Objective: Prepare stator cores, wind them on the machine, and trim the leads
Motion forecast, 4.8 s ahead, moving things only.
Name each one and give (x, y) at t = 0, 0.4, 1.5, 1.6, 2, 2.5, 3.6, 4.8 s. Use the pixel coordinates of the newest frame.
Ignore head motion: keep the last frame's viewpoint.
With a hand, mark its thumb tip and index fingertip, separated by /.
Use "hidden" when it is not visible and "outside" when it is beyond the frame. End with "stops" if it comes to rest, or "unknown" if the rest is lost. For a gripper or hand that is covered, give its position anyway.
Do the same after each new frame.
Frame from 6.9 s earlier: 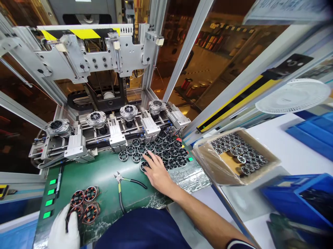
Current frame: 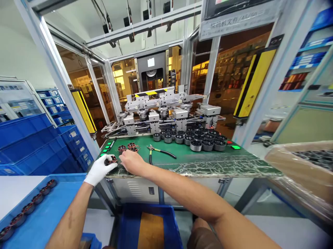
copper-wound stator: (132, 147) (132, 147) (132, 147) (132, 147) (138, 148) (145, 146) (148, 144) (146, 149)
copper-wound stator: (111, 160) (111, 162) hidden hidden (119, 161) stops
copper-wound stator: hidden hidden (120, 158) (120, 157) (130, 158) stops
copper-wound stator: (122, 149) (122, 149) (122, 149) (122, 149) (122, 149) (133, 149) hidden hidden
left hand: (117, 163)/(111, 162) (118, 164)/(111, 164) (125, 160)/(124, 160) (125, 160)/(124, 160) (128, 151)/(124, 150) (137, 153)/(133, 153) (147, 145)/(140, 141) (147, 151)/(143, 140)
right hand: (123, 162)/(124, 161) (133, 168)/(132, 169) (133, 160)/(131, 159) (137, 161)/(135, 161) (139, 154)/(138, 147) (145, 150)/(146, 146) (154, 136)/(154, 135) (151, 156)/(151, 157)

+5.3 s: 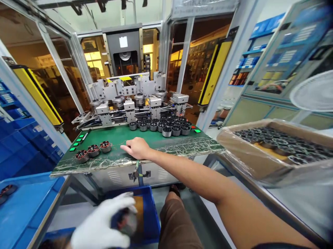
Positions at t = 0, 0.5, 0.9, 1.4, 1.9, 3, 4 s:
copper-wound stator: (131, 157) (147, 180) (132, 146) (118, 190) (121, 201) (102, 215) (107, 214)
green and black wire cutters: (124, 143) (124, 143) (124, 143) (124, 143) (124, 143) (124, 143) (142, 210)
right hand: (122, 146)/(129, 150) (124, 142)/(131, 147) (144, 139)/(144, 139) (132, 197)/(131, 198) (149, 199)/(143, 208) (134, 155)/(137, 149) (163, 224)/(146, 198)

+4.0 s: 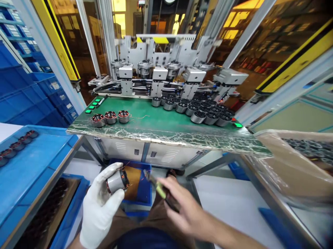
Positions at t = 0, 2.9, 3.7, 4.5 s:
copper-wound stator: (98, 120) (98, 120) (106, 161) (121, 191)
green and black wire cutters: (160, 190) (156, 125) (165, 117) (165, 117)
left hand: (121, 188)/(114, 168) (2, 177)/outside (112, 163)/(110, 145) (121, 200)/(118, 183)
right hand: (171, 203)/(160, 177) (158, 129)/(160, 124) (134, 163)/(137, 151) (151, 197)/(147, 186)

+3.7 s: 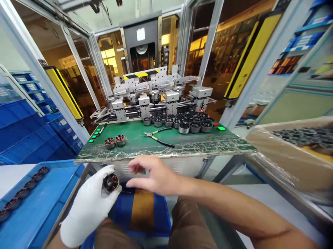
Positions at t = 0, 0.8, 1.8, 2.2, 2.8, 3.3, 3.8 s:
copper-wound stator: (111, 183) (126, 211) (108, 213) (108, 211) (114, 216) (124, 223) (112, 222)
green and black wire cutters: (155, 136) (155, 136) (155, 136) (155, 181) (135, 229) (140, 225) (139, 221)
left hand: (116, 184)/(113, 169) (127, 220)/(121, 202) (109, 218)/(101, 200) (111, 214)/(101, 198) (118, 221)/(108, 204) (123, 234)/(116, 212) (112, 230)/(106, 213)
right hand: (131, 181)/(133, 170) (146, 208)/(144, 200) (154, 145)/(155, 131) (172, 187)/(157, 170) outside/(132, 219) outside/(133, 216) (163, 246)/(137, 214)

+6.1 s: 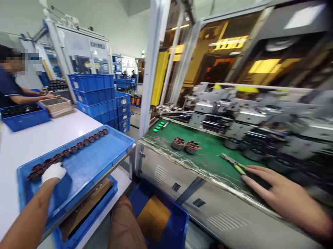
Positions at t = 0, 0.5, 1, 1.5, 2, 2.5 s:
copper-wound stator: (178, 144) (178, 144) (183, 195) (195, 237) (194, 222) (174, 208)
green and black wire cutters: (238, 167) (241, 160) (261, 164) stops
right hand: (242, 176)/(241, 172) (244, 170)/(244, 162) (225, 211)/(223, 201) outside (241, 243)/outside (245, 171)/(252, 156)

